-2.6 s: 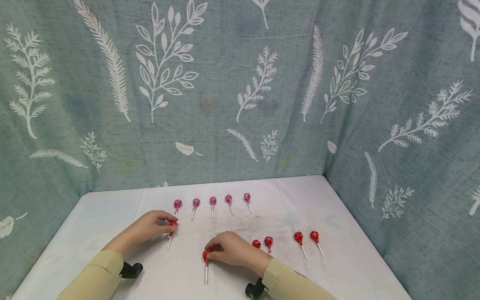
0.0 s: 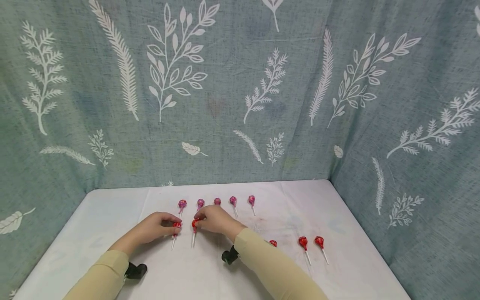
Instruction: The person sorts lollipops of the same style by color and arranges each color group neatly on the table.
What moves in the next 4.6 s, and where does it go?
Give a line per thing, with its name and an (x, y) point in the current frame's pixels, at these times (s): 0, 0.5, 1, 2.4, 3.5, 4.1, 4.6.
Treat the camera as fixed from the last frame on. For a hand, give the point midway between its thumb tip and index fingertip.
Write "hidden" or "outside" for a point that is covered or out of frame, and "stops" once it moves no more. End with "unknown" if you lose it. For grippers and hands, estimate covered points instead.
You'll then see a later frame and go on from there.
left hand: (173, 226) (173, 226) (172, 224) (229, 224) (253, 241) (254, 246) (253, 246)
right hand: (186, 222) (186, 222) (187, 220) (252, 224) (261, 238) (261, 242) (260, 242)

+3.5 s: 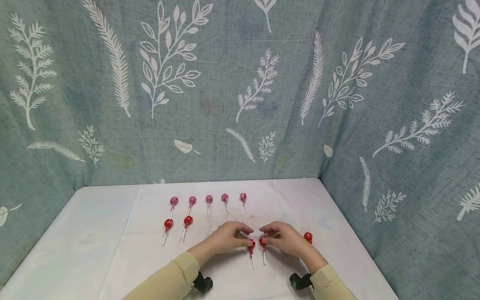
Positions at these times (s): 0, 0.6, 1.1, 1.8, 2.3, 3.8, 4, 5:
red lollipop: (251, 248) (251, 248) (251, 248) (233, 236) (217, 225) (206, 224) stops
red lollipop: (263, 246) (263, 246) (263, 246) (262, 246) (262, 246) (262, 245) (262, 245) (243, 228)
left hand: (244, 237) (245, 242) (244, 242) (227, 230) (210, 219) (200, 218) stops
right hand: (252, 234) (252, 238) (251, 238) (251, 239) (250, 239) (250, 239) (250, 239) (232, 223)

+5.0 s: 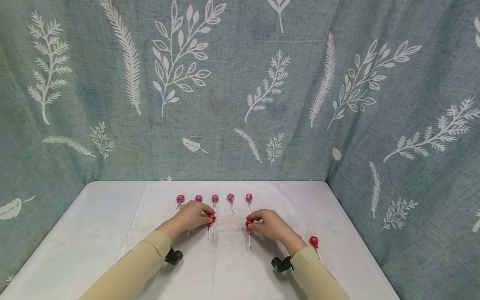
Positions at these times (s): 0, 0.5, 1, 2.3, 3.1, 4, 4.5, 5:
red lollipop: (249, 228) (236, 225) (228, 223) stops
left hand: (206, 216) (206, 217) (205, 217) (229, 211) (268, 222) (287, 232) (292, 235) (293, 238)
right hand: (238, 223) (225, 219) (217, 218) (241, 214) (284, 219) (300, 233) (300, 234) (301, 237)

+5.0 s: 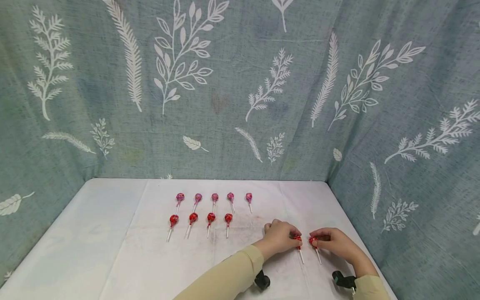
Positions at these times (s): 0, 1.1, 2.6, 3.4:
red lollipop: (299, 245) (265, 223) (248, 221) (247, 220)
red lollipop: (314, 245) (314, 246) (310, 241) (281, 223)
left hand: (292, 238) (258, 218) (241, 216) (241, 216)
right hand: (301, 237) (301, 239) (297, 234) (268, 216)

